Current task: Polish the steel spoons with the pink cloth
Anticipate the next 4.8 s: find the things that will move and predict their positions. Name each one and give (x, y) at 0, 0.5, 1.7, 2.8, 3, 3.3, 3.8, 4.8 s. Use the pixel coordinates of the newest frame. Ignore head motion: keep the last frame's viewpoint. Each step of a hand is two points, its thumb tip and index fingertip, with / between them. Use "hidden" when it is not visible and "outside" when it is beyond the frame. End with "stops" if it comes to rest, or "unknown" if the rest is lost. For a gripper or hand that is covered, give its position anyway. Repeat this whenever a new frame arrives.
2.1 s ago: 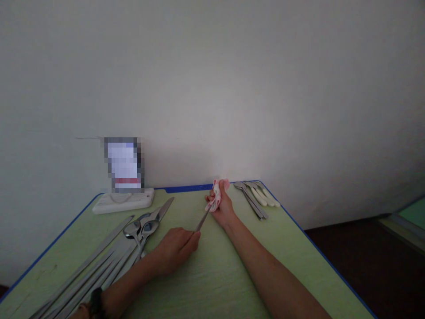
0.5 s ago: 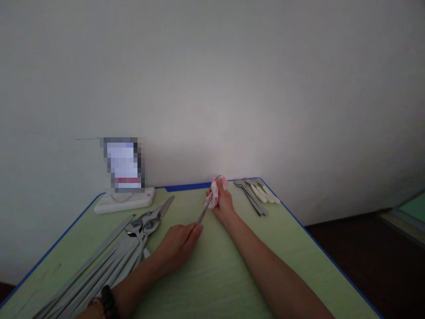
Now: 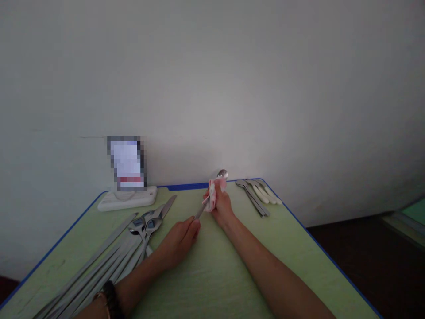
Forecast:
left hand: (200, 220)/(196, 236) (200, 221)/(197, 236) (199, 216)/(196, 236) (201, 217)/(198, 223) (200, 217)/(199, 224) (200, 218)/(201, 226) (203, 225)/(203, 216) (202, 223)/(202, 219)

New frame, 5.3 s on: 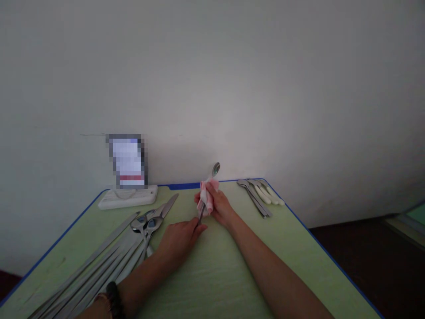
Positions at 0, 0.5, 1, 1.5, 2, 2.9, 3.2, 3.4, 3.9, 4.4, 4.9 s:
long steel spoon: (207, 198) (208, 196) (208, 191) (205, 191) (206, 191) (202, 190) (203, 192) (205, 200) (201, 194) (201, 193) (201, 190)
pink and white cloth: (207, 196) (210, 195) (204, 196) (203, 197) (202, 198) (199, 200) (200, 197) (205, 193) (198, 197) stops
left hand: (201, 224)/(198, 230) (201, 221)/(199, 228) (198, 220)/(197, 228) (199, 220)/(200, 225) (197, 217)/(200, 224) (198, 220)/(197, 228) (200, 221)/(198, 234) (201, 222)/(199, 235) (199, 217)/(200, 227) stops
right hand: (208, 182)/(201, 189) (210, 181)/(204, 186) (205, 185)/(197, 192) (202, 188)/(200, 198) (204, 195)/(202, 194) (198, 198)/(197, 196) (202, 192)/(200, 193) (208, 184)/(204, 189) (200, 192)/(198, 193) stops

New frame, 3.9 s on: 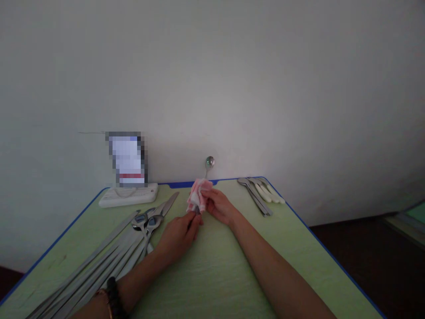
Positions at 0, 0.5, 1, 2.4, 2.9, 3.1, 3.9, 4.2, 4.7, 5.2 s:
long steel spoon: (202, 192) (201, 191) (202, 189) (201, 201) (202, 205) (200, 205) (200, 208) stops
pink and white cloth: (199, 195) (198, 196) (198, 196) (205, 189) (207, 189) (206, 191) (206, 192) (206, 190) (207, 194) (206, 190)
left hand: (199, 215)/(201, 225) (201, 216)/(201, 229) (201, 213)/(200, 228) (198, 220)/(204, 213) (199, 215)/(204, 221) (199, 214)/(203, 220) (199, 214)/(201, 225) stops
right hand: (201, 190)/(199, 191) (199, 192)/(196, 193) (199, 193)/(196, 192) (208, 182)/(206, 183) (208, 184)/(206, 185) (205, 185)/(203, 187) (206, 189)/(206, 184) (205, 185)/(206, 183) (209, 191)/(209, 187) (205, 184)/(204, 185)

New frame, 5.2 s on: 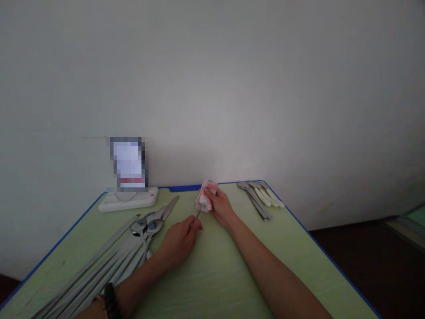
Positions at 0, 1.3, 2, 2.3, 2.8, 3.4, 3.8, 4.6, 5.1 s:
right hand: (204, 189)/(204, 189) (212, 183)/(208, 188) (202, 194)/(202, 194) (202, 192)/(202, 193) (202, 191)/(201, 194) (208, 184)/(203, 189) (201, 192)/(199, 193) (204, 193)/(203, 193) (204, 194)/(204, 194)

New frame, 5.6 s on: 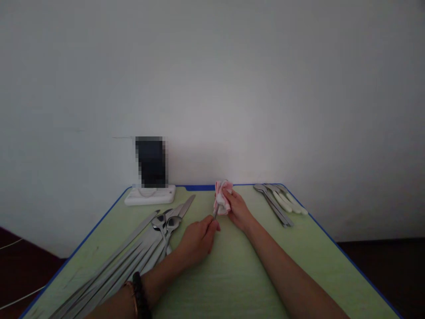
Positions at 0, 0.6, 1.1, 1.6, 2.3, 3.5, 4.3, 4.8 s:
pink and white cloth: (222, 197) (222, 196) (222, 196) (221, 196) (226, 197) (225, 194) (233, 191) (232, 191)
left hand: (217, 220)/(219, 232) (135, 153)/(127, 154) (141, 149)/(141, 155) (154, 163)/(151, 168) (217, 228)/(221, 220) (218, 223)/(222, 231) (217, 214)/(215, 228) (213, 215)/(217, 216)
right hand: (222, 188)/(220, 192) (221, 186)/(220, 191) (220, 186)/(218, 189) (220, 187)/(218, 190) (227, 190)/(226, 184) (223, 188)/(222, 189) (248, 181)/(233, 180) (237, 183)/(233, 183)

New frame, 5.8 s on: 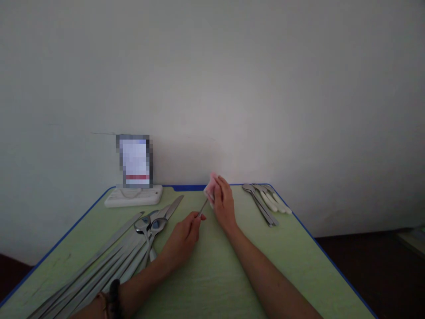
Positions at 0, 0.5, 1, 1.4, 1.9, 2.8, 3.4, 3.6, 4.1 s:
long steel spoon: (203, 208) (208, 213) (205, 210) (197, 211) (206, 215) (209, 214) (206, 211) stops
pink and white cloth: (211, 189) (215, 191) (214, 188) (199, 191) (211, 192) (215, 193) (217, 194) (217, 195) (211, 198)
left hand: (199, 216)/(203, 216) (203, 224)/(209, 222) (201, 220)/(207, 220) (198, 215)/(202, 220) (205, 224)/(208, 234) (205, 222)/(208, 225) stops
right hand: (219, 186)/(217, 177) (221, 185)/(216, 177) (216, 187)/(217, 175) (204, 195)/(201, 180) (212, 192)/(209, 184) unknown

